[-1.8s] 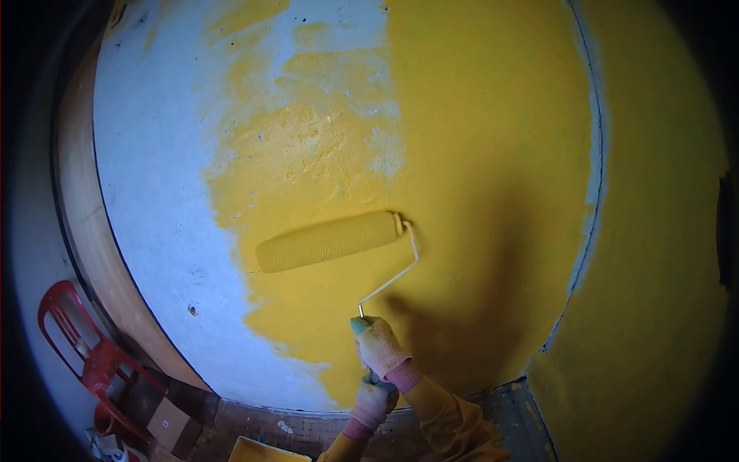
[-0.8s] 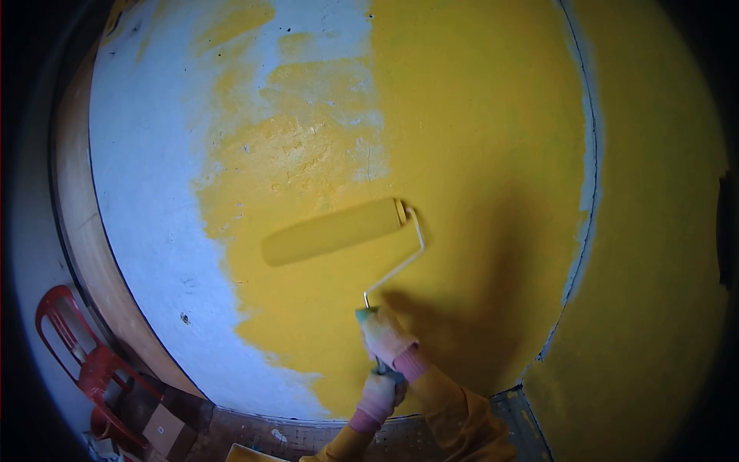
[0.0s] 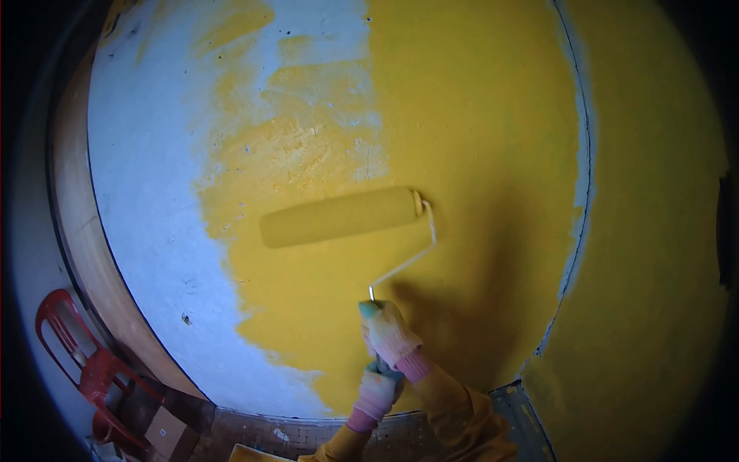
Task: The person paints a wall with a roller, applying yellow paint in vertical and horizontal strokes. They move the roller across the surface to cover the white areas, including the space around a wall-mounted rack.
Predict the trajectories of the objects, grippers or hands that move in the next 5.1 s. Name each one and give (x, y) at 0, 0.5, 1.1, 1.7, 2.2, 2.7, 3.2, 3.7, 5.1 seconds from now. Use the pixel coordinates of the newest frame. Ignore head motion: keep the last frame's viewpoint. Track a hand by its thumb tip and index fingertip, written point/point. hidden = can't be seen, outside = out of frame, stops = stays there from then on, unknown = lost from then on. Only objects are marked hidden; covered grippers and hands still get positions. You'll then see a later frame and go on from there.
yellow paint roller: (342, 216) (350, 161) (347, 172) (357, 238) (345, 229) (310, 121) (308, 125) (305, 133) (310, 131)
left hand: (399, 371)/(396, 367) (402, 326)/(400, 328) (397, 341)/(397, 348) (397, 374)/(399, 372) (394, 336)/(404, 345) (360, 205)/(369, 223) (352, 156)/(342, 177) (340, 158)/(327, 180) (353, 153)/(345, 170)
right hand: (366, 305)/(372, 324) (373, 254)/(376, 273) (368, 279)/(370, 278) (404, 397)/(407, 385) (384, 372)/(386, 357) (366, 282)/(358, 265) (331, 227)/(339, 242) (309, 256)/(328, 253) (317, 228)/(328, 237)

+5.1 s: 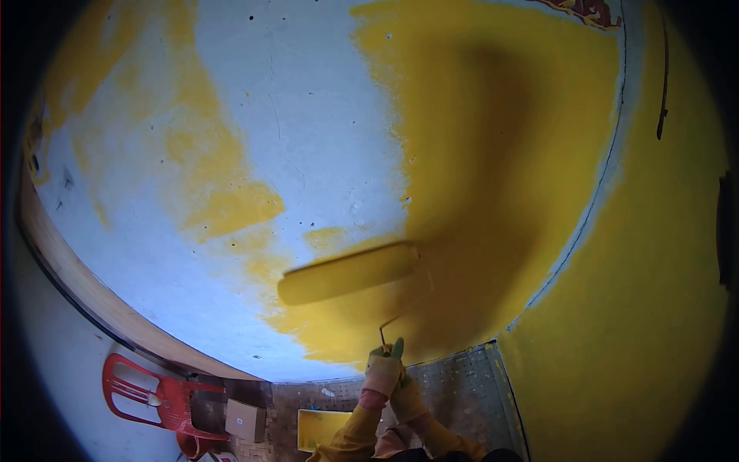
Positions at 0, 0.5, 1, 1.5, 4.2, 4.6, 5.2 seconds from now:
yellow paint roller: (349, 273) (356, 263) (363, 279) (364, 293) (343, 284) (336, 281) (355, 308)
left hand: (402, 342)/(401, 360) (407, 333)/(406, 350) (413, 345)/(412, 362) (412, 352)/(413, 368) (395, 353)/(394, 367) (398, 342)/(399, 358) (403, 361)/(407, 374)
right hand: (388, 378)/(390, 372) (390, 371)/(391, 364) (398, 379)/(399, 371) (398, 386)/(401, 377) (389, 391)/(389, 389) (397, 377)/(397, 376) (397, 387)/(396, 387)

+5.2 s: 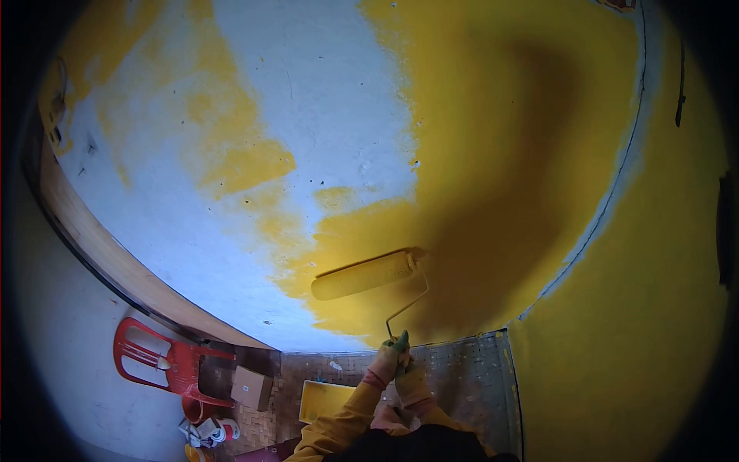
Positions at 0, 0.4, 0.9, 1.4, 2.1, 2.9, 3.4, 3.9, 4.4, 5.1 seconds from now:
yellow paint roller: (364, 275) (369, 282) (363, 295) (356, 288) (367, 266) (330, 284) (330, 270) (310, 245) (337, 211) (350, 164)
left hand: (406, 333)/(408, 347) (408, 336)/(410, 352) (406, 348)/(405, 363) (388, 344)/(388, 357) (407, 330)/(406, 344) (381, 337)/(393, 355) (375, 331)/(372, 352) (351, 322)/(348, 343) (361, 308)/(376, 320) (393, 276)/(394, 296)
right hand: (398, 359)/(397, 360) (402, 360)/(403, 358) (401, 363)/(402, 357) (393, 352)/(394, 346) (402, 357)/(403, 350) (386, 378)/(381, 369) (369, 361)/(372, 358) (343, 357)/(349, 350) (357, 334)/(352, 336) (380, 302)/(369, 308)

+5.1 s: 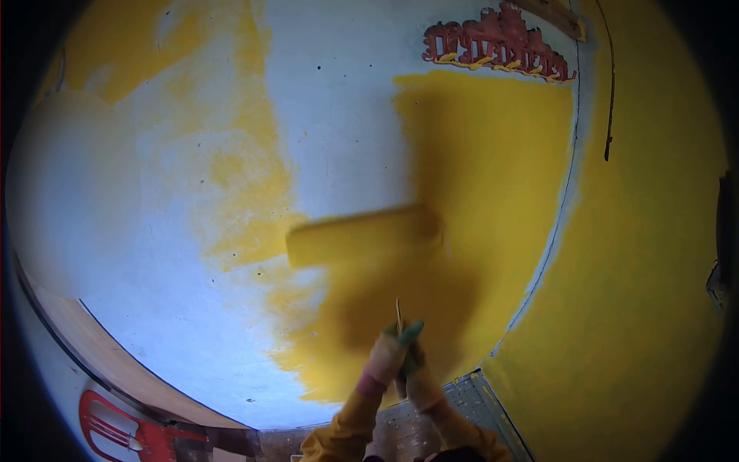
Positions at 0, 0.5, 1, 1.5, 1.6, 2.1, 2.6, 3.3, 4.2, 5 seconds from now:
yellow paint roller: (364, 236) (375, 281) (373, 190) (374, 185) (374, 183) (371, 169) (353, 166) (354, 214) (392, 245) (408, 211)
left hand: (417, 324)/(417, 341) (428, 350)/(425, 364) (421, 349)/(428, 339) (435, 362)/(439, 346) (438, 357)/(441, 346) (457, 329)/(453, 325) (449, 327)/(447, 329) (448, 351)/(448, 354) (434, 381)/(428, 377) (448, 354)/(445, 358)
right hand: (407, 349)/(396, 357) (412, 378)/(407, 387) (427, 322)/(419, 334) (419, 301)/(420, 311) (418, 293)/(417, 307) (427, 238)/(430, 274) (409, 236)/(422, 274) (404, 272)/(414, 307) (419, 310)/(421, 343) (436, 275)/(440, 310)

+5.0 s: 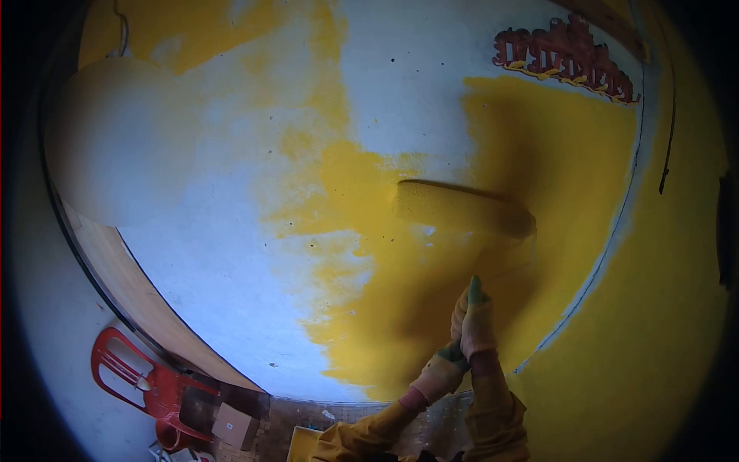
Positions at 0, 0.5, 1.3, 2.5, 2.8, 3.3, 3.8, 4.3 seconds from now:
yellow paint roller: (464, 209) (468, 211) (483, 256) (488, 248) (488, 245) (495, 232) (486, 224) (476, 266)
left hand: (473, 357)/(470, 360) (480, 356)/(479, 358) (507, 369)/(505, 373) (495, 389)/(489, 392) (493, 387)/(489, 390) (507, 372)/(504, 375) (506, 362)/(505, 364) (502, 375)/(502, 384)
right hand: (480, 277)/(476, 312) (482, 280)/(478, 310) (501, 304)/(492, 330) (503, 308)/(497, 338) (502, 304)/(492, 336) (510, 297)/(504, 328) (500, 295)/(493, 319) (483, 327)/(490, 339)

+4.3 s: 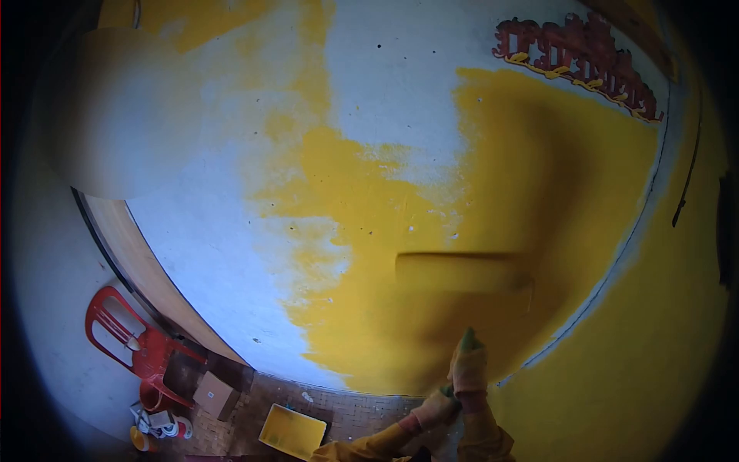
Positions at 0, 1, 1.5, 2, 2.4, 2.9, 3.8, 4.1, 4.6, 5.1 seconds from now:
yellow paint roller: (460, 273) (450, 280) (439, 266) (429, 282) (421, 273) (406, 293) (481, 273) (483, 271) (509, 247) (511, 252)
left hand: (469, 392)/(467, 401) (461, 394)/(461, 399) (454, 396)/(452, 404) (438, 403)/(440, 410) (426, 402)/(426, 410) (415, 408)/(416, 420) (455, 407)/(452, 411) (463, 398)/(455, 406) (479, 383)/(475, 391) (486, 388)/(484, 394)
right hand: (455, 338)/(463, 351) (457, 334)/(450, 358) (446, 331)/(437, 356) (432, 349)/(433, 366) (415, 355)/(424, 342) (412, 364)/(417, 348) (475, 339)/(461, 364) (484, 331)/(470, 357) (504, 316)/(492, 344) (506, 320)/(497, 344)

